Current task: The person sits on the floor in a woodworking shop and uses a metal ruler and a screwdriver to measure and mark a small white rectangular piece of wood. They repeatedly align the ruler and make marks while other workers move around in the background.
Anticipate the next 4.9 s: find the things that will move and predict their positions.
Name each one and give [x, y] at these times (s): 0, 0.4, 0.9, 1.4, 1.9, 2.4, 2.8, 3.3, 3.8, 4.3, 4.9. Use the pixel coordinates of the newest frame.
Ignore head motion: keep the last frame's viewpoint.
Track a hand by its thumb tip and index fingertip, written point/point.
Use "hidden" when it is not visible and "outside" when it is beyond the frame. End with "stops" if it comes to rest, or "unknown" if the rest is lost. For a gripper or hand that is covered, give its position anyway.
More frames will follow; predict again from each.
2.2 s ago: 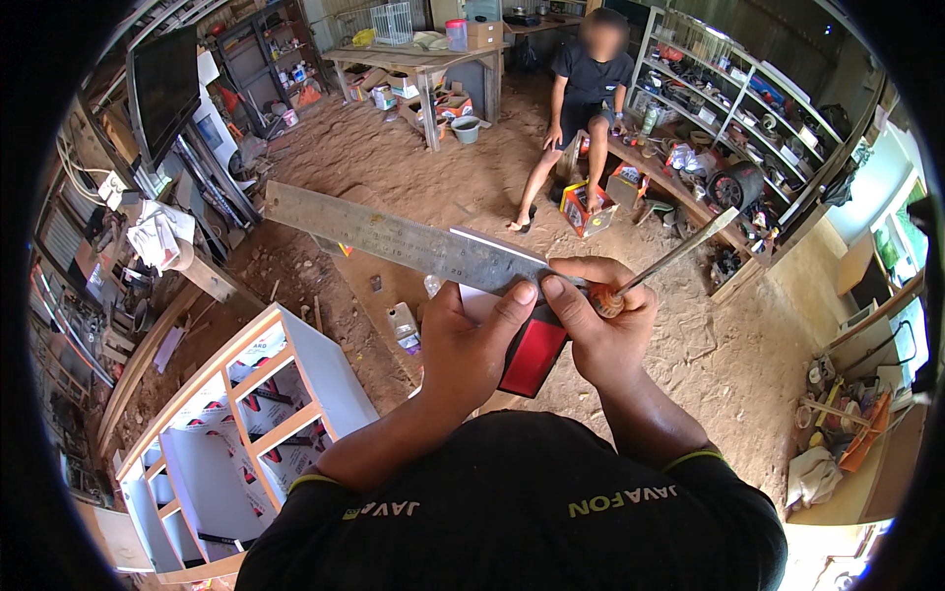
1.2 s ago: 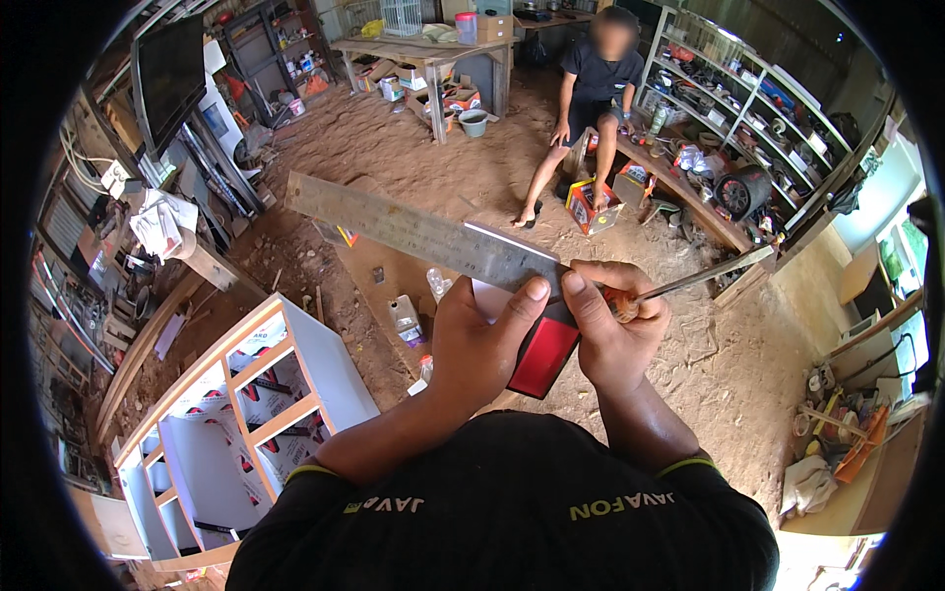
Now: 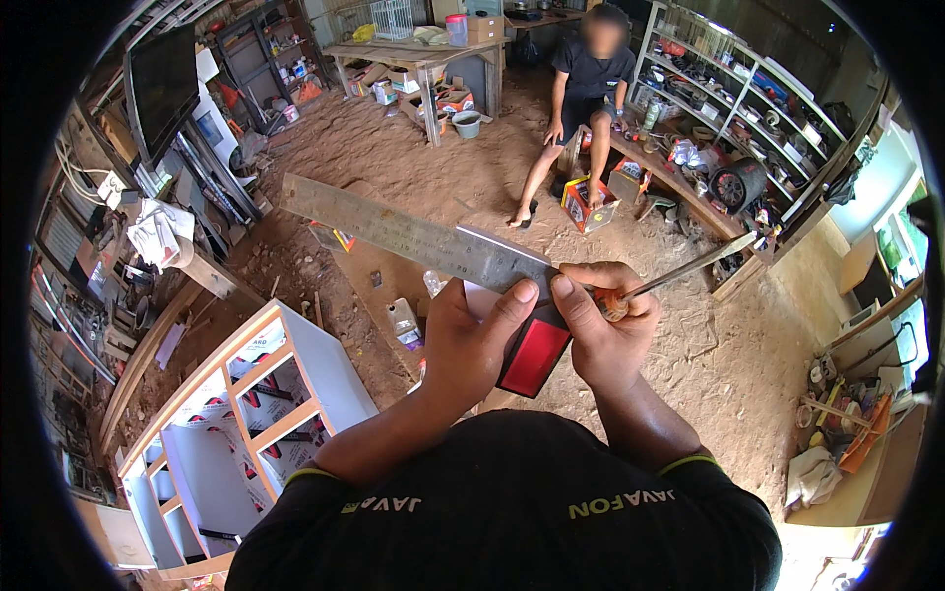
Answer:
metal try square ruler with red handle: [440, 248] [438, 250] [422, 249] [397, 246] [337, 275] [332, 279] [357, 271] [365, 282] [373, 289] [378, 310] [358, 290]
small white rectangular wood piece: [483, 294] [479, 291] [451, 283] [436, 283] [376, 315] [373, 316] [397, 307] [405, 316] [411, 323] [403, 332] [390, 324]
flathead screwdriver with orange handle: [657, 281] [637, 271] [607, 274] [582, 285] [504, 314] [490, 297] [480, 312] [493, 313] [493, 318] [477, 333] [527, 305]
left hand: [525, 284]/[525, 278] [518, 281]/[521, 276] [484, 268]/[486, 265] [469, 269]/[467, 262] [402, 307]/[397, 301] [396, 304]/[398, 302] [423, 290]/[423, 288] [414, 295]/[426, 298] [433, 304]/[423, 294] [420, 315]/[421, 306] [407, 305]/[409, 296]
right hand: [558, 284]/[565, 277] [547, 282]/[561, 271] [533, 315]/[543, 297] [551, 309]/[546, 294] [524, 329]/[512, 316] [490, 340]/[493, 322] [455, 356]/[462, 352] [464, 357]/[474, 361] [466, 364]/[475, 366] [468, 374]/[476, 368] [538, 329]/[522, 305]

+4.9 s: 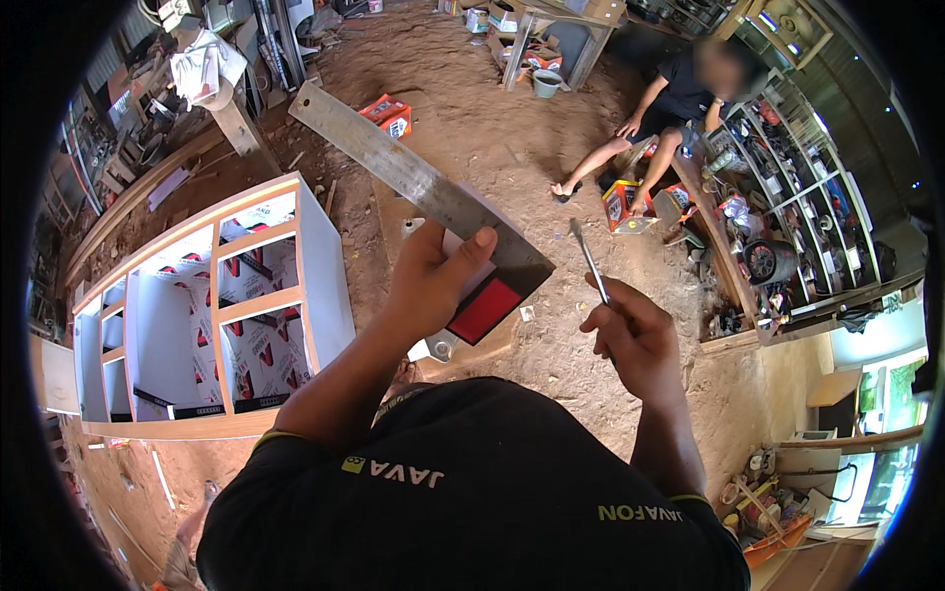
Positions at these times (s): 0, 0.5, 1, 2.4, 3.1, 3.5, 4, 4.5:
metal try square ruler with red handle: [436, 194] [435, 187] [445, 208] [473, 321] [446, 332] [455, 329] [469, 331] [456, 332]
small white rectangular wood piece: [456, 244] [460, 233] [486, 268] [474, 338] [453, 349] [472, 358] stops
flathead screwdriver with orange handle: [600, 285] [564, 286] [557, 301] [515, 339] [493, 337] [510, 346] stops
left hand: [489, 233]/[485, 223] [490, 212]/[493, 208] [524, 303]/[491, 237] [485, 349]/[481, 331] [466, 352]/[462, 333] [469, 342]/[477, 338] [489, 357]/[486, 334] [473, 349]/[476, 333]
right hand: [601, 313]/[594, 283] [511, 313]/[519, 315] [515, 320]/[519, 327] [514, 330]/[504, 338] [471, 345]/[475, 350] [480, 350]/[488, 356] [491, 347]/[499, 355] [484, 352]/[495, 361]

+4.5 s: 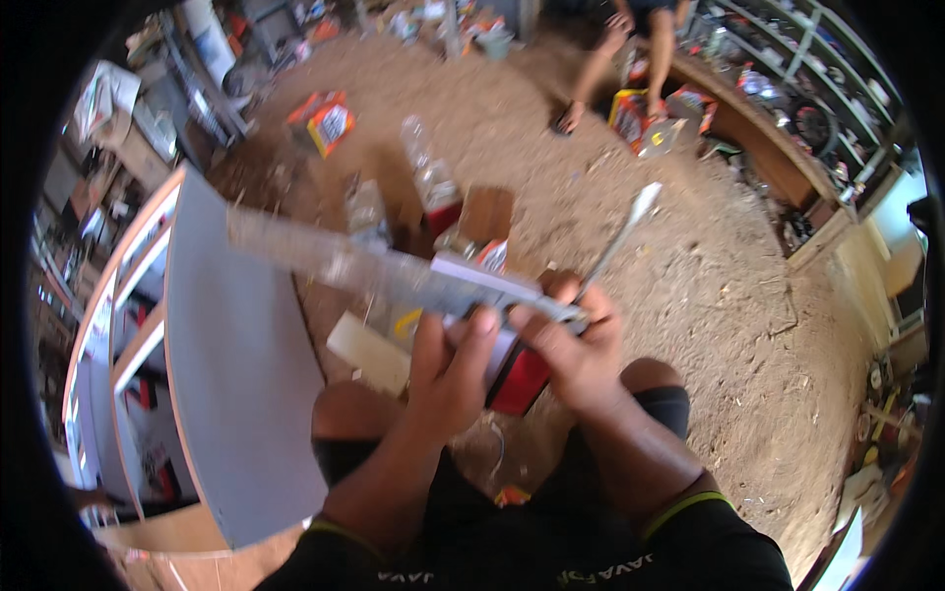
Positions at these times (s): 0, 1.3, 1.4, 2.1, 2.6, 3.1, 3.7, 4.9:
metal try square ruler with red handle: [421, 284] [467, 284] [464, 279] [465, 274] [473, 283] [484, 275] [482, 279] [475, 281]
small white rectangular wood piece: [495, 337] [534, 348] [531, 346] [525, 339] [505, 329] [529, 332] [525, 334] [530, 343]
flathead screwdriver with orange handle: [598, 266] [625, 281] [622, 283] [617, 275] [616, 279] [626, 277] [630, 276] [617, 276]
left hand: [484, 318]/[481, 280] [531, 299]/[539, 294] [514, 293]/[534, 302] [486, 280]/[527, 309] [537, 309]/[517, 270] [563, 358]/[522, 276] [562, 340]/[520, 267] [506, 306]/[519, 284]
right hand: [517, 315]/[554, 332] [553, 315]/[583, 329] [553, 312]/[580, 327] [554, 305]/[573, 320] [555, 302]/[567, 314] [570, 294]/[582, 307] [573, 304]/[577, 310] [561, 302]/[573, 313]

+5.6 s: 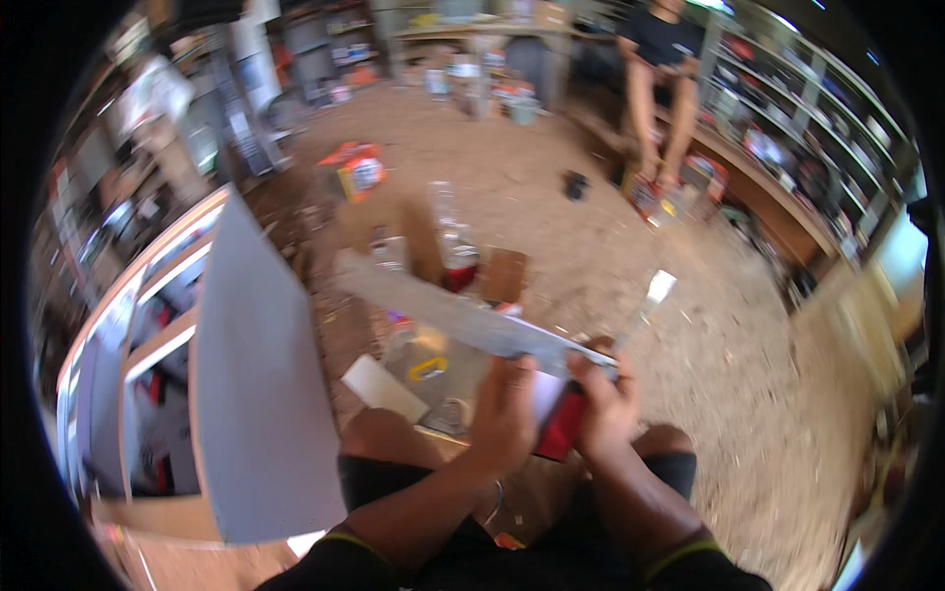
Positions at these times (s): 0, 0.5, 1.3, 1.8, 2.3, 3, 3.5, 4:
metal try square ruler with red handle: [480, 328] [431, 306] [338, 333] [363, 348] [345, 340] [326, 375] [327, 378] [321, 363]
flathead screwdriver with orange handle: [628, 337] [592, 320] [265, 552] hidden [283, 439] [534, 311] [500, 325] hidden
left hand: [521, 361]/[538, 339] [497, 353]/[509, 346] [387, 354]/[392, 352] [409, 366]/[414, 363] [422, 369]/[425, 364] [348, 384]/[363, 379] [364, 392]/[375, 385] [362, 375]/[379, 364]
right hand: [576, 361]/[585, 361] [548, 347]/[553, 327] [301, 586]/[269, 544] unknown

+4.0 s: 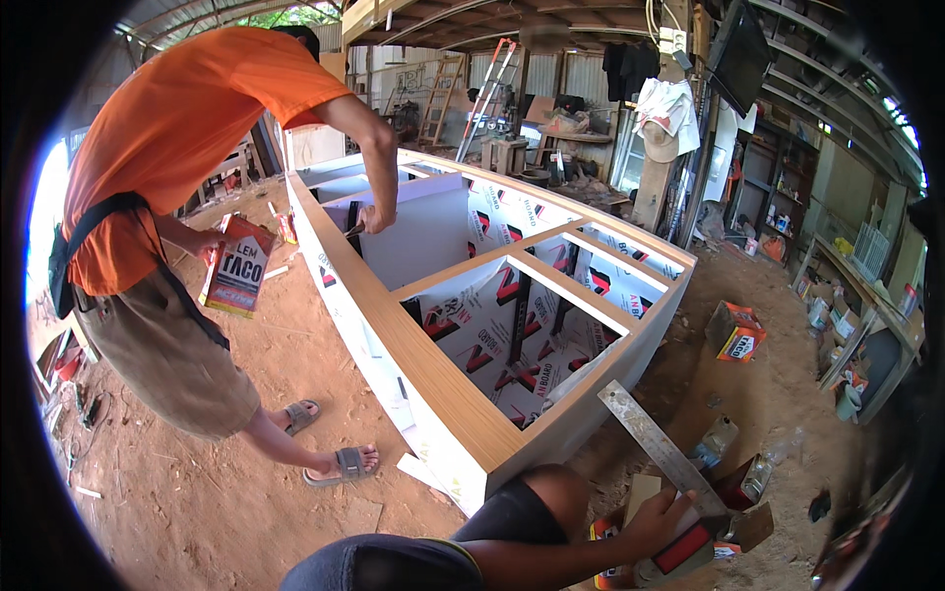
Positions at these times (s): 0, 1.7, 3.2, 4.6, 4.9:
metal try square ruler with red handle: [669, 458] [665, 458] [699, 471] [705, 480] [704, 478]
left hand: [687, 497]/[689, 499] [688, 496]/[686, 503] [697, 516]/[698, 514] [706, 519]/[708, 520] [704, 519]/[706, 520]

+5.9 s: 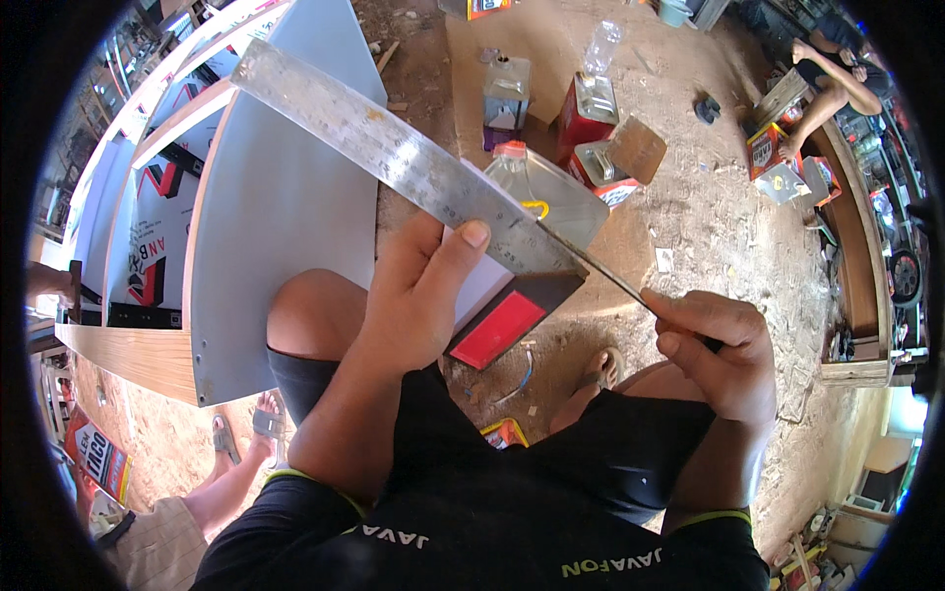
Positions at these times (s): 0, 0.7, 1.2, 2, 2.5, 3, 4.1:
metal try square ruler with red handle: [421, 170] [454, 173] [607, 168] [567, 166] [431, 174] [438, 181] [512, 163]
small white rectangular wood piece: [484, 281] [483, 265] [609, 255] [596, 244] [479, 256] [497, 272] [573, 296]
flathead screwdriver with orange handle: [629, 290] [705, 218] [699, 266] [684, 236] [706, 199] [711, 216] hidden
left hand: [477, 231]/[486, 221] [483, 207]/[494, 188] [619, 193]/[618, 202] [590, 192]/[597, 191] [468, 201]/[472, 192] [491, 219]/[495, 200] [575, 264]/[574, 250]
right hand: [661, 343]/[650, 298] [679, 288]/[686, 253] [644, 288]/[665, 280] [620, 270]/[651, 275] [694, 222]/[675, 234] [709, 227]/[683, 204] [655, 288]/[631, 238]

